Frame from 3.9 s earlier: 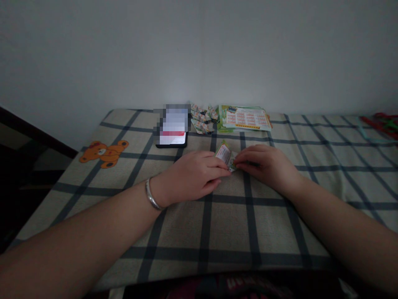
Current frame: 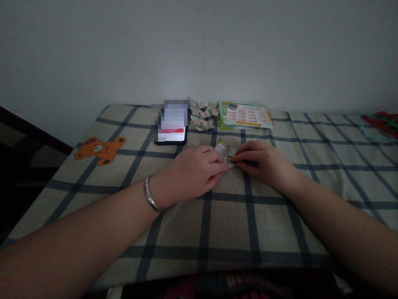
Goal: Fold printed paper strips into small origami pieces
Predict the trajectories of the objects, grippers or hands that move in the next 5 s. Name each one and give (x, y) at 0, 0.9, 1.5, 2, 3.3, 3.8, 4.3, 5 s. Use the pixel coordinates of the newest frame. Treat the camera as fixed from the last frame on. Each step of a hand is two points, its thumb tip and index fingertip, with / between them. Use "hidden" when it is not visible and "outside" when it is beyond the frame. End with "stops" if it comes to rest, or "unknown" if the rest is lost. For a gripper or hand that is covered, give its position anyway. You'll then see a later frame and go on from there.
left hand: (219, 175)/(226, 170) (216, 168)/(222, 167) (216, 171)/(227, 168) (218, 178)/(226, 166) (218, 175)/(222, 170) (218, 175)/(223, 170) (213, 174)/(224, 169) (212, 168)/(225, 163)
right hand: (237, 164)/(232, 162) (236, 164)/(230, 162) (236, 163)/(230, 161) (237, 162)/(230, 161) (245, 166)/(242, 165) (251, 163)/(247, 163) (252, 162)/(250, 163) (244, 158)/(239, 156)

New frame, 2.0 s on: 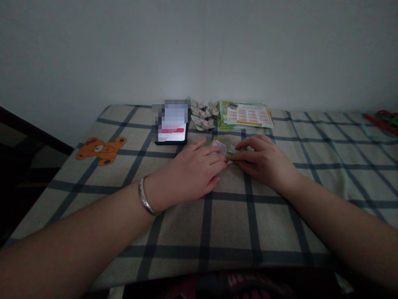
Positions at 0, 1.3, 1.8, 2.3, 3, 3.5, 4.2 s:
folded printed paper: (225, 153) (227, 152) (228, 152) (229, 152) (227, 154) (226, 157) (234, 153)
left hand: (219, 178)/(227, 166) (219, 175)/(223, 170) (219, 175)/(224, 170) (214, 174)/(225, 169) (213, 167)/(226, 163) (222, 171)/(220, 167) (219, 159)/(218, 159)
right hand: (238, 161)/(231, 161) (246, 165)/(243, 165) (252, 163)/(248, 162) (253, 162)/(251, 163) (245, 158)/(240, 156) (239, 164)/(236, 163) (238, 162)/(239, 162)

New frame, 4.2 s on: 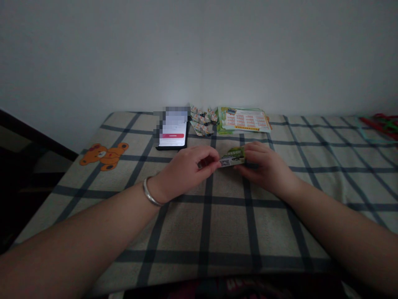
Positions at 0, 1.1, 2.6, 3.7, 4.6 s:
folded printed paper: (232, 158) (226, 166) stops
left hand: (218, 164)/(217, 164) (215, 164)/(217, 150) (216, 169)/(219, 166) (216, 178)/(224, 181) (216, 179)/(226, 181)
right hand: (236, 167)/(237, 167) (241, 162)/(234, 163) (237, 180)/(223, 163) (240, 176)/(234, 177) (230, 165)/(234, 165)

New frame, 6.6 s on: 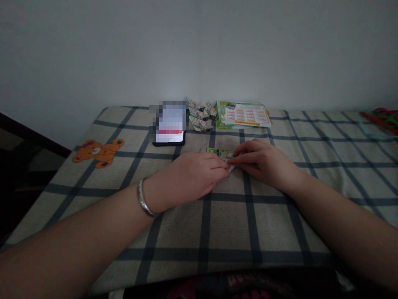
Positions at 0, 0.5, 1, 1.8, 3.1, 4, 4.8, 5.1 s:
left hand: (219, 179)/(230, 175) (220, 180)/(226, 176) (220, 180)/(225, 178) (220, 181)/(224, 181) (212, 179)/(225, 179) (216, 173)/(216, 157) (214, 166)/(216, 163) (218, 170)/(216, 165)
right hand: (238, 165)/(228, 164) (241, 171)/(235, 171) (239, 176)/(237, 179) (248, 167)/(244, 167) (249, 168)/(245, 168) (238, 165)/(235, 157) (242, 172)/(236, 172) (236, 173)/(234, 174)

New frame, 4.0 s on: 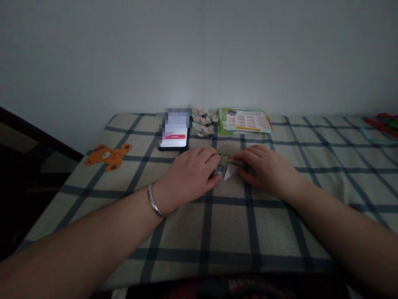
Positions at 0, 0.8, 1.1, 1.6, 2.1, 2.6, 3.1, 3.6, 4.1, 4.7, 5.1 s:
left hand: (217, 177)/(218, 162) (215, 170)/(217, 168) (220, 174)/(218, 170) (224, 190)/(218, 177) (216, 176)/(220, 175) (213, 176)/(216, 175) (212, 176)/(215, 178) (221, 178)/(219, 175) (221, 171)/(214, 173) (219, 167)/(215, 168) (217, 167)/(213, 168)
right hand: (239, 170)/(236, 162) (242, 176)/(236, 176) (236, 178)/(234, 178) (232, 180)/(236, 180) (234, 179)/(230, 171) (234, 179)/(230, 177) (235, 177)/(231, 178) (235, 176)/(236, 176) (233, 172)/(234, 172) (231, 167)/(233, 170) (231, 167)/(234, 170)

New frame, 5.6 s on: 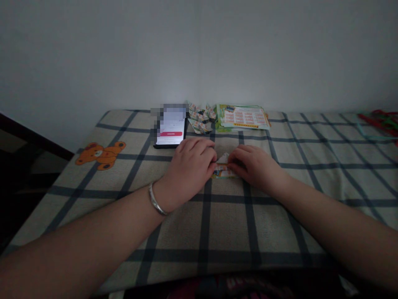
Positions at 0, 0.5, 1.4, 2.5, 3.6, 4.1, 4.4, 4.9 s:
left hand: (214, 163)/(215, 162) (217, 174)/(221, 172) (215, 174)/(219, 175) (204, 170)/(210, 174) (210, 169)/(214, 165) (215, 169)/(223, 158) (215, 169)/(220, 160) (221, 167)/(223, 146)
right hand: (229, 165)/(231, 165) (232, 163)/(232, 164) (236, 173)/(232, 174) (255, 172)/(248, 174) (239, 167)/(236, 159) (235, 169)/(230, 157) (234, 166)/(231, 162) (233, 168)/(232, 166)

